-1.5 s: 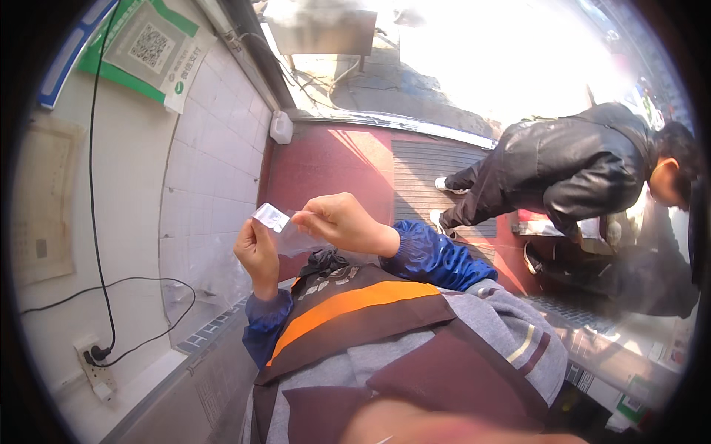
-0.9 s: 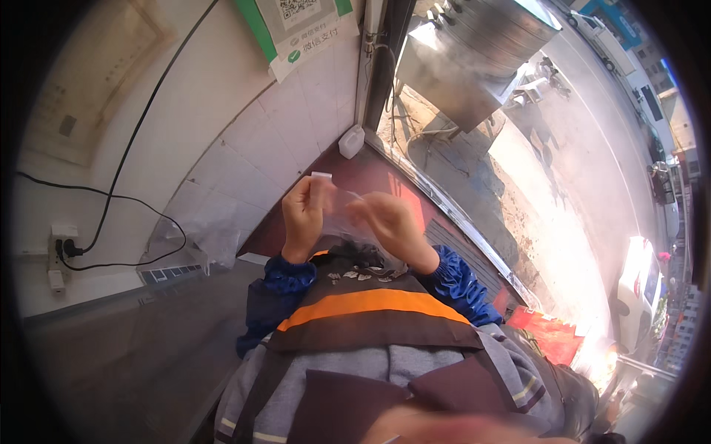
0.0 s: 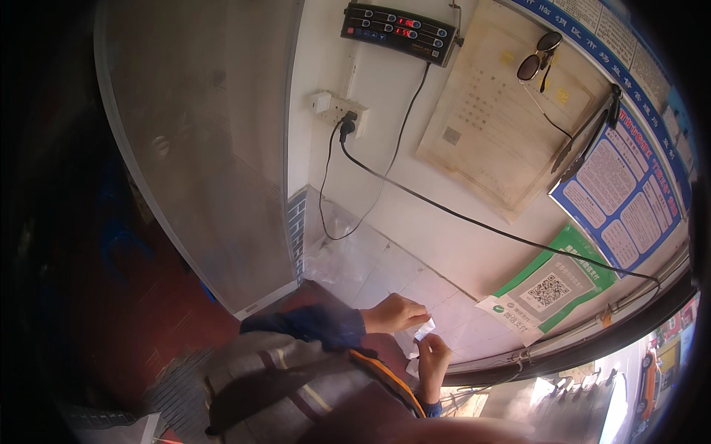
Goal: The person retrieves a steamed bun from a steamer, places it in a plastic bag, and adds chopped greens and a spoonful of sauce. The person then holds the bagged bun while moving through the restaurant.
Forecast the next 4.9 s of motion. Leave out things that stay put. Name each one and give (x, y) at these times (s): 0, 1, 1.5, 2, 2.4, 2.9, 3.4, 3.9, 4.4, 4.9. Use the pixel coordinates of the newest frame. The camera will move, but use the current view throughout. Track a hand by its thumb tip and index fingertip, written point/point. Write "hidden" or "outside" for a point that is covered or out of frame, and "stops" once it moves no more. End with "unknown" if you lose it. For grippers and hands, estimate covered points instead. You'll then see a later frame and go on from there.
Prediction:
clear plastic bag: (416, 336) (424, 333) (454, 390) outside outside outside outside outside outside outside
left hand: (424, 320)/(421, 317) (435, 313)/(437, 310) (450, 387)/(453, 384) outside outside outside outside outside outside outside
right hand: (424, 340)/(422, 339) (428, 336)/(425, 337) (459, 393)/(457, 390) outside outside outside outside outside outside outside

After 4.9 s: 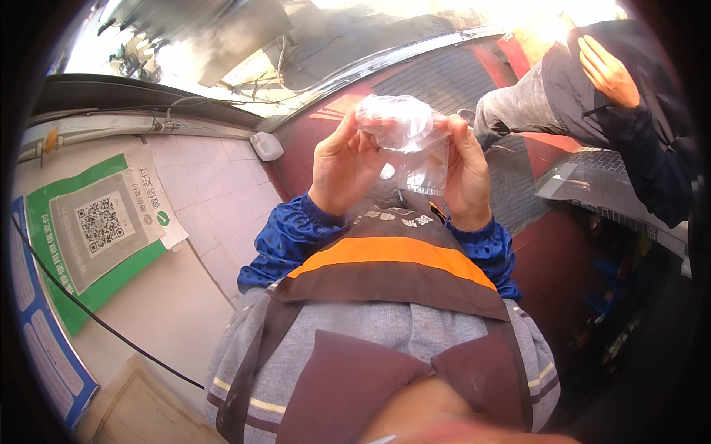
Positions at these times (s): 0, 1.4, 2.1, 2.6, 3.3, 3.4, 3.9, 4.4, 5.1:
clear plastic bag: (402, 139) (396, 110) (409, 165) (400, 162) (350, 66) (317, 45) (244, 3) (223, 14) hidden
left hand: (346, 110)/(366, 104) (370, 143)/(386, 161) (386, 137)/(412, 150) (384, 132)/(399, 144) (322, 72)/(357, 69) (294, 59)/(329, 52) (239, 30)/(250, 25) (226, 32)/(234, 29) (199, 4)/(204, 3)
right hand: (466, 124)/(454, 125) (437, 77)/(389, 55) (404, 145)/(402, 140) (386, 159)/(390, 146) (332, 46)/(323, 39) (298, 28)/(293, 22) (227, 1)/(226, 1) (207, 13)/(205, 17) unknown

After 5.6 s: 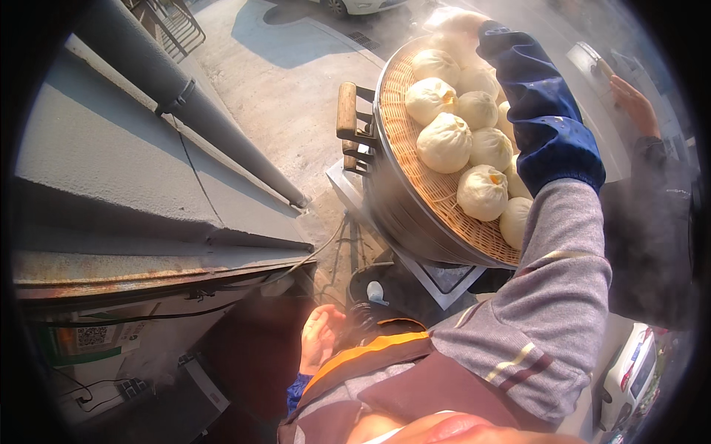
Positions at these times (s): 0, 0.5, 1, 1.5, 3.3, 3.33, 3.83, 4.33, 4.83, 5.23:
clear plastic bag: (453, 24) (543, 32) (277, 419) outside outside outside hidden hidden hidden hidden
white steamed bun: (447, 40) (529, 15) (251, 402) outside outside outside hidden hidden hidden hidden
left hand: (325, 313)/(333, 307) (327, 315)/(335, 306) (285, 413)/(291, 397) outside unknown
right hand: (477, 50)/(483, 43) (518, 6)/(520, 7) (253, 404)/(210, 386) outside outside outside unknown

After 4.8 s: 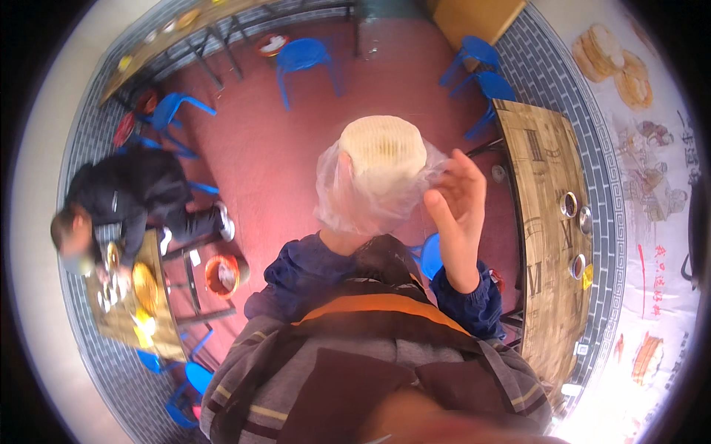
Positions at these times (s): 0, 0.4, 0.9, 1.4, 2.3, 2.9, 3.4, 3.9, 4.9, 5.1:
clear plastic bag: (372, 189) (439, 21) outside outside outside outside outside outside outside outside
white steamed bun: (382, 153) (444, 12) outside outside outside outside outside outside outside outside
left hand: (362, 165)/(385, 142) (425, 2)/(448, 12) outside outside outside outside outside outside outside outside
right hand: (434, 190)/(448, 170) (489, 46)/(495, 40) outside outside outside outside outside outside outside outside

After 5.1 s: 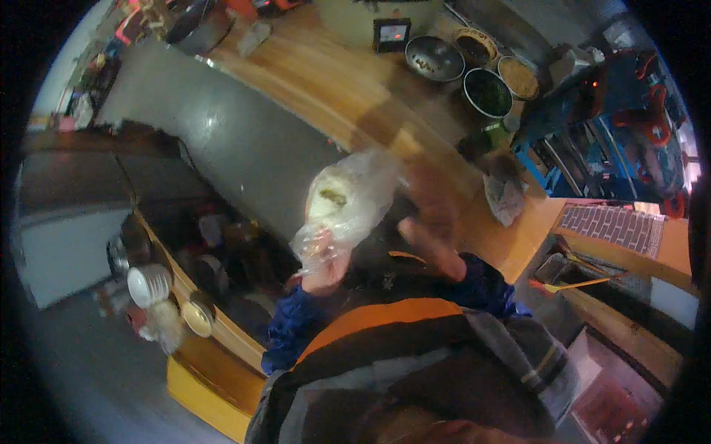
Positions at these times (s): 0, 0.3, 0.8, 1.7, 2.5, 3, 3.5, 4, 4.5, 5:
clear plastic bag: (347, 211) (328, 153) (326, 131) (415, 135) (459, 153) (450, 150) (440, 113) (450, 115) (446, 113) (461, 119)
white steamed bun: (339, 196) (321, 143) (321, 117) (418, 119) (458, 149) (453, 135) (437, 98) (432, 113) (435, 97) (452, 108)
green bottle with white cap: (485, 138) (489, 138) (411, 77) (382, 44) stops
left hand: (314, 229)/(329, 207) (305, 147)/(324, 128) (302, 122)/(337, 115) (406, 102)/(427, 114) (415, 126)/(424, 115) (428, 146)/(430, 133) (411, 137)/(419, 135) (385, 86)/(412, 105) (399, 67)/(436, 90) (429, 98)/(442, 107)
right hand: (414, 221)/(427, 172) (491, 128)/(510, 124) (418, 67)/(429, 64) (405, 158)/(422, 147) (451, 170)/(468, 154) (442, 158)/(456, 140) (492, 120)/(464, 104) (519, 126)/(499, 106) (501, 123)/(500, 115) (524, 135)/(526, 123)

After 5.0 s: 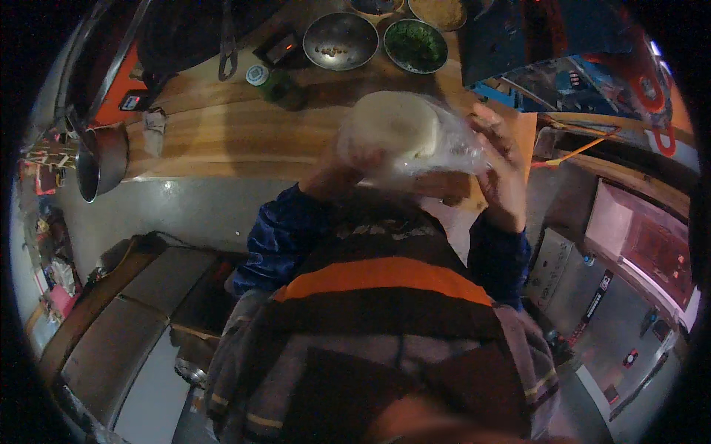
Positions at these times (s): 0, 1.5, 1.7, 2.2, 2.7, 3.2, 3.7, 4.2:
clear plastic bag: (411, 141) (426, 146) (414, 139) (411, 132) (394, 129) stops
white steamed bun: (394, 128) (412, 136) (405, 131) (404, 129) (388, 124) stops
left hand: (368, 143)/(380, 119) (399, 182)/(392, 103) (401, 179)/(395, 110) (398, 161)/(386, 110) (372, 147)/(359, 113) (396, 157)/(385, 143) (378, 149)/(364, 131) (383, 141)/(372, 129)
right hand: (487, 135)/(482, 108) (486, 155)/(460, 134) (479, 160)/(463, 138) (407, 162)/(414, 127) (406, 158)/(414, 140) (410, 115)/(406, 110) (414, 137)/(417, 124) (395, 136)/(395, 123)

